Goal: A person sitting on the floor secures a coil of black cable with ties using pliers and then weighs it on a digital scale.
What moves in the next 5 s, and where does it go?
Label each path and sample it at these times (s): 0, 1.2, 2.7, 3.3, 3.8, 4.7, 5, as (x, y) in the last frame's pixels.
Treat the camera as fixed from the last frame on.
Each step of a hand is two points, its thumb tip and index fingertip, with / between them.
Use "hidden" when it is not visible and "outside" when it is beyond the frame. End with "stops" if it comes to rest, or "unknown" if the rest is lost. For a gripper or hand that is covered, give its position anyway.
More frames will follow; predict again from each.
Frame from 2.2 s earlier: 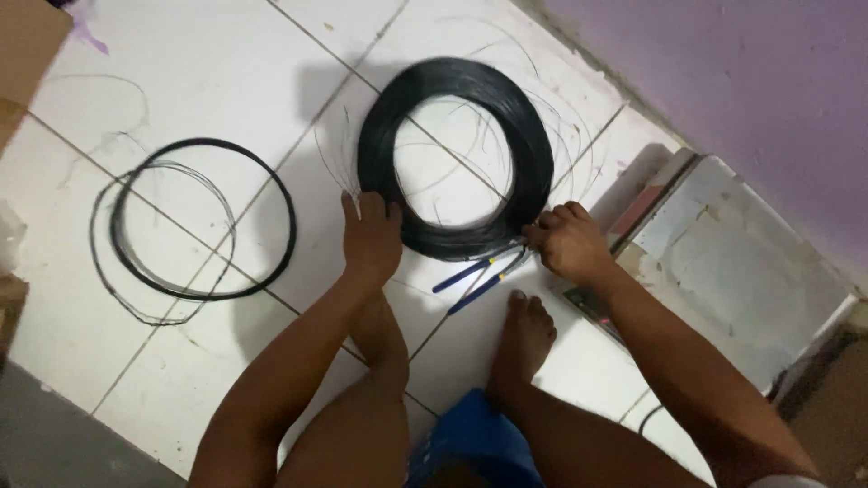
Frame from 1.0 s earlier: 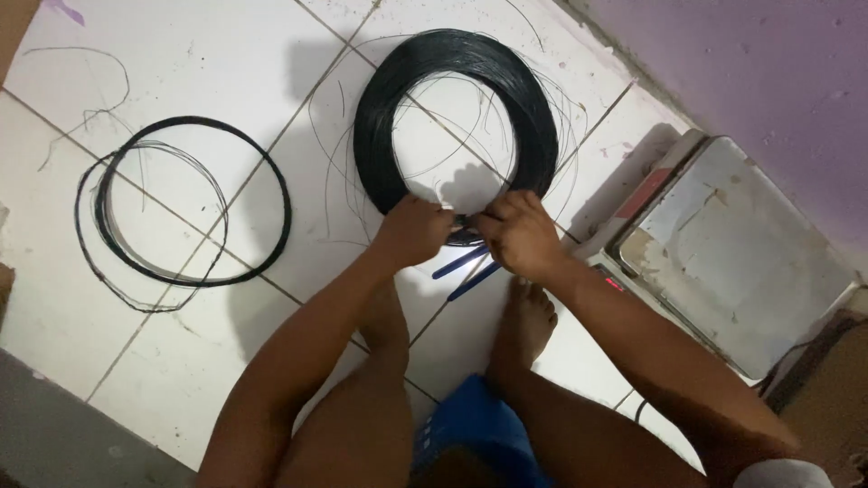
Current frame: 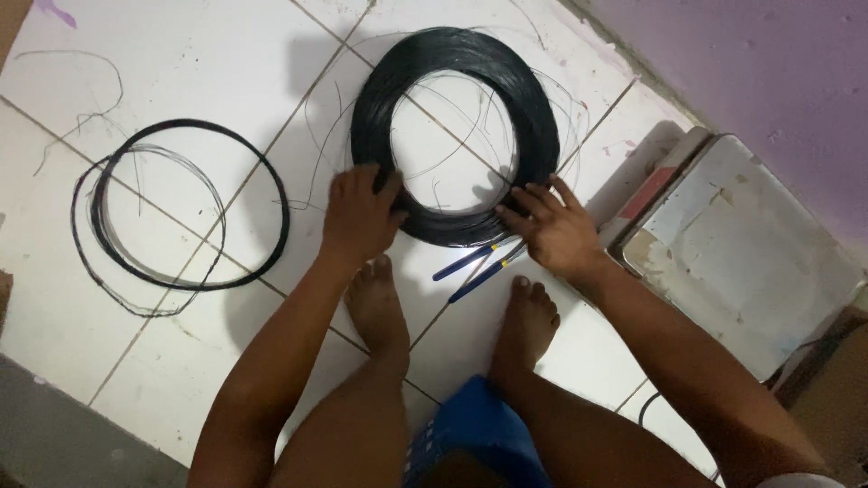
slim black wire coil: (193, 205) (193, 205) (193, 205) (193, 205) (196, 209) (148, 203) (95, 206)
thin loose wire loop: (148, 230) (148, 230) (148, 230) (148, 230) (148, 230) (113, 222) (69, 226)
left hand: (403, 212)/(399, 175) (375, 211)/(375, 168) (392, 240)/(382, 215) (215, 281)/(123, 269) (259, 309)/(220, 255) (244, 249)/(249, 257) (318, 237)/(312, 227)
right hand: (523, 225)/(499, 213) (527, 208)/(527, 174) (304, 221)/(302, 220) (226, 251)/(227, 253) (277, 287)/(277, 288) (367, 235)/(356, 231) (356, 235)/(350, 224)

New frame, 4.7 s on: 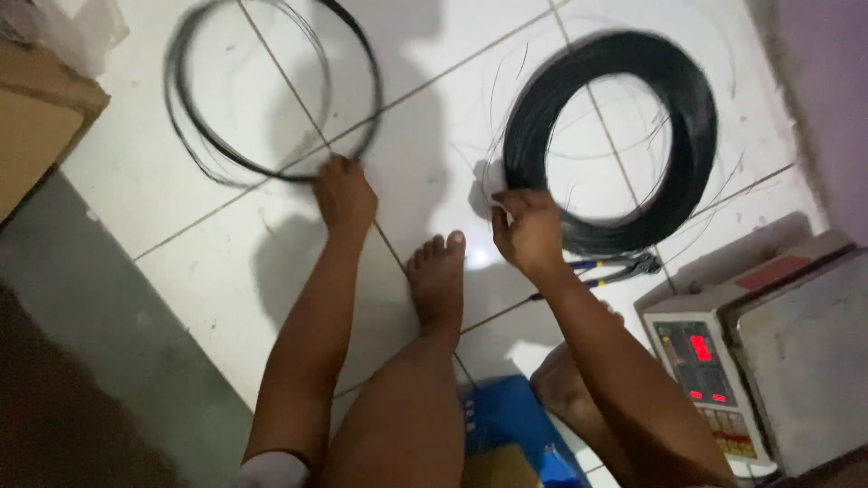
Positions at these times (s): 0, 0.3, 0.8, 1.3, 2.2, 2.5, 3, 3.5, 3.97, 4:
large thick black wire coil: (610, 142) (610, 142) (611, 142) (603, 146) (644, 150) (619, 145) (612, 143) (619, 144) stops
slim black wire coil: (278, 84) (231, 65) stops
thin loose wire loop: (247, 89) (205, 74) stops
left hand: (358, 170)/(357, 180) (444, 189)/(441, 177) (531, 193)/(530, 172) (549, 196)/(543, 168) (578, 236)/(605, 190) (542, 241)/(544, 233) (538, 241)/(550, 222) (522, 196)/(522, 182) (563, 258)/(579, 208) (562, 256)/(574, 204)
right hand: (500, 208)/(494, 200) (487, 203)/(488, 190) (553, 187)/(567, 167) (649, 179)/(646, 181) (749, 207)/(752, 197) (695, 208)/(717, 198) (679, 225)/(685, 212) (746, 217)/(741, 215) (810, 207)/(804, 201) (835, 207)/(829, 203)

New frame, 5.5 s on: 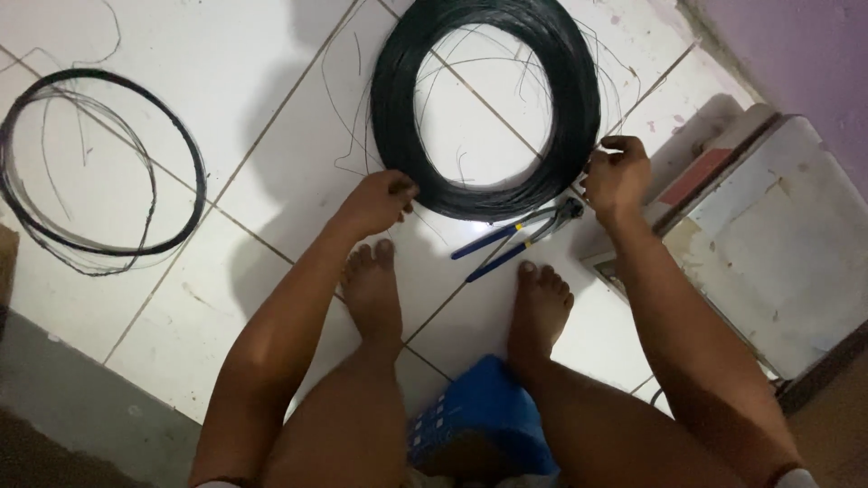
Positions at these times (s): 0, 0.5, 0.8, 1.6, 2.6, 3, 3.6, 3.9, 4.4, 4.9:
left hand: (414, 190)/(414, 187) (360, 124)/(347, 76) (359, 115)/(374, 118) (386, 69)/(405, 68) (439, 163)/(360, 105) (326, 192)/(321, 180) (158, 246)/(162, 244) (176, 243)/(198, 239) (309, 247)/(313, 244) (434, 245)/(454, 185)
right hand: (603, 151)/(608, 144) (587, 132)/(587, 127) (605, 129)/(598, 124) (649, 115)/(640, 103) (568, 142)/(561, 146) (533, 179)/(522, 180) (421, 162)/(420, 141) (449, 120)/(493, 71) (509, 46)/(521, 48) (626, 100)/(649, 83)

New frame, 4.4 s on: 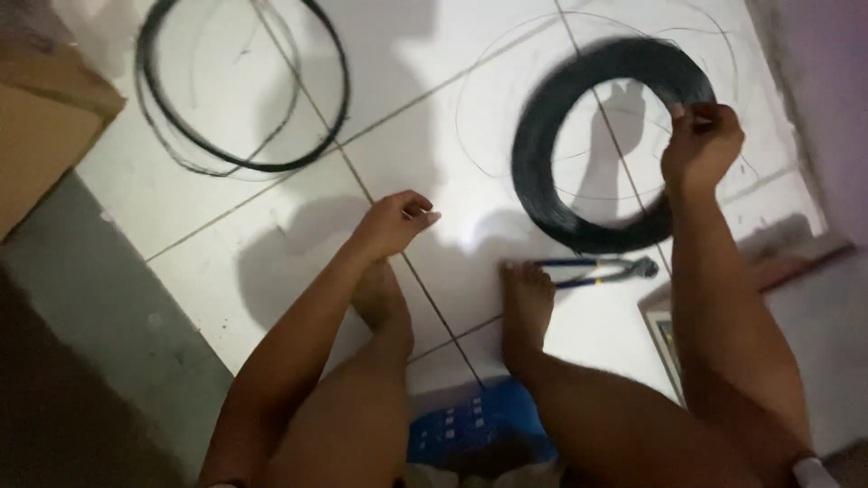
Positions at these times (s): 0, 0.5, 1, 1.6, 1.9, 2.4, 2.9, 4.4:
left hand: (438, 214)/(431, 213) (554, 252)/(591, 205) (566, 264)/(607, 220) (582, 259)/(598, 231) (541, 217)/(556, 202) (565, 235)/(576, 220) (518, 196)/(569, 179) (548, 208)/(545, 204)
right hand: (682, 107)/(691, 112) (740, 187)/(762, 180) (689, 216)/(719, 201) (631, 239)/(628, 235) (655, 249)/(652, 235) (615, 248)/(606, 235) (640, 255)/(627, 240) (620, 239)/(625, 235)

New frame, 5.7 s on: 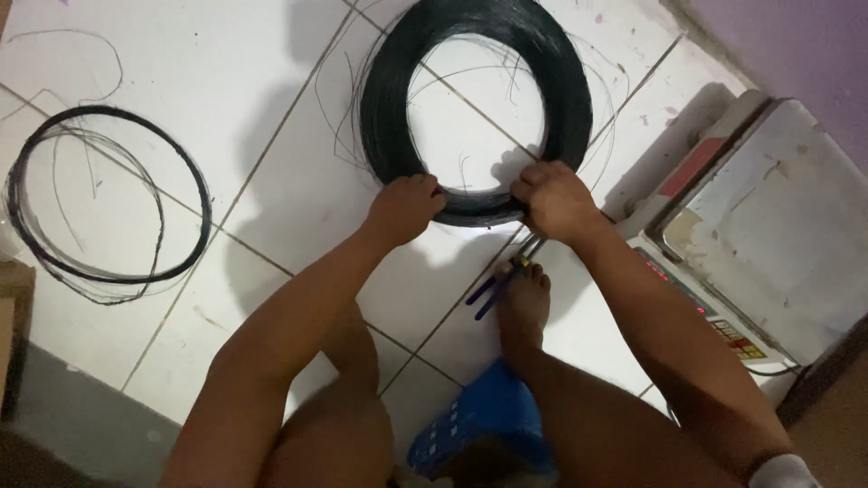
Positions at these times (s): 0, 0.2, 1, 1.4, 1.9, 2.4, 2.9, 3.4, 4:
left hand: (432, 208)/(435, 202) (434, 213)/(437, 196) (430, 222)/(440, 204) (440, 229)/(445, 212) (450, 233)/(450, 206) (476, 234)/(472, 204) (477, 200)/(460, 194) (472, 229)/(472, 204) (461, 226)/(464, 202)
right hand: (522, 213)/(521, 197) (526, 196)/(520, 186) (528, 212)/(516, 197) (521, 214)/(508, 205) (515, 206)/(518, 199) (526, 201)/(522, 187) (529, 166)/(524, 135) (529, 205)/(528, 186) (529, 193)/(531, 186)

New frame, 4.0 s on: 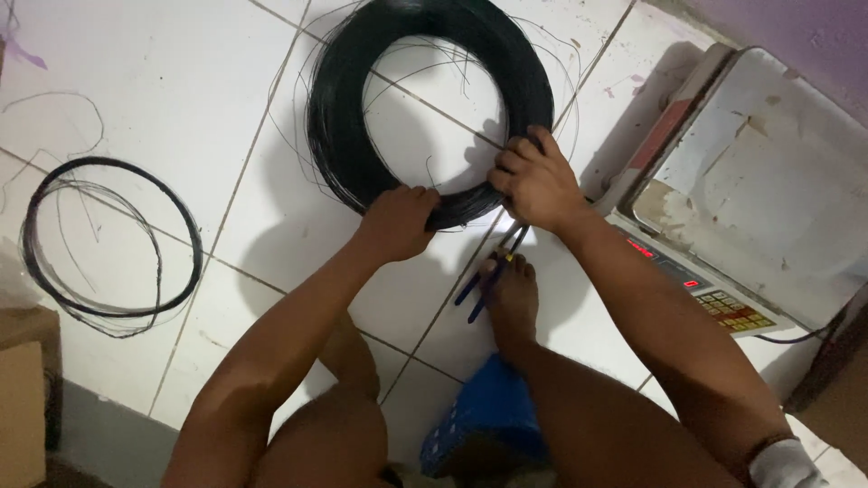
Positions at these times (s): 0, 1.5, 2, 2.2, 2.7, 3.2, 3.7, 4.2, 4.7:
left hand: (433, 227)/(435, 203) (472, 256)/(476, 204) (432, 287)/(451, 213) (422, 240)/(423, 218) (437, 237)/(436, 213) (435, 234)/(433, 215) (438, 235)/(440, 217) (447, 239)/(441, 205) (452, 226)/(443, 196)
right hand: (496, 186)/(496, 179) (495, 159)/(536, 124) (553, 106)/(551, 111) (511, 143)/(542, 127) (530, 134)/(561, 115) (496, 132)/(543, 122) (507, 136)/(535, 132) (499, 133)/(505, 133) (494, 127)/(503, 125)

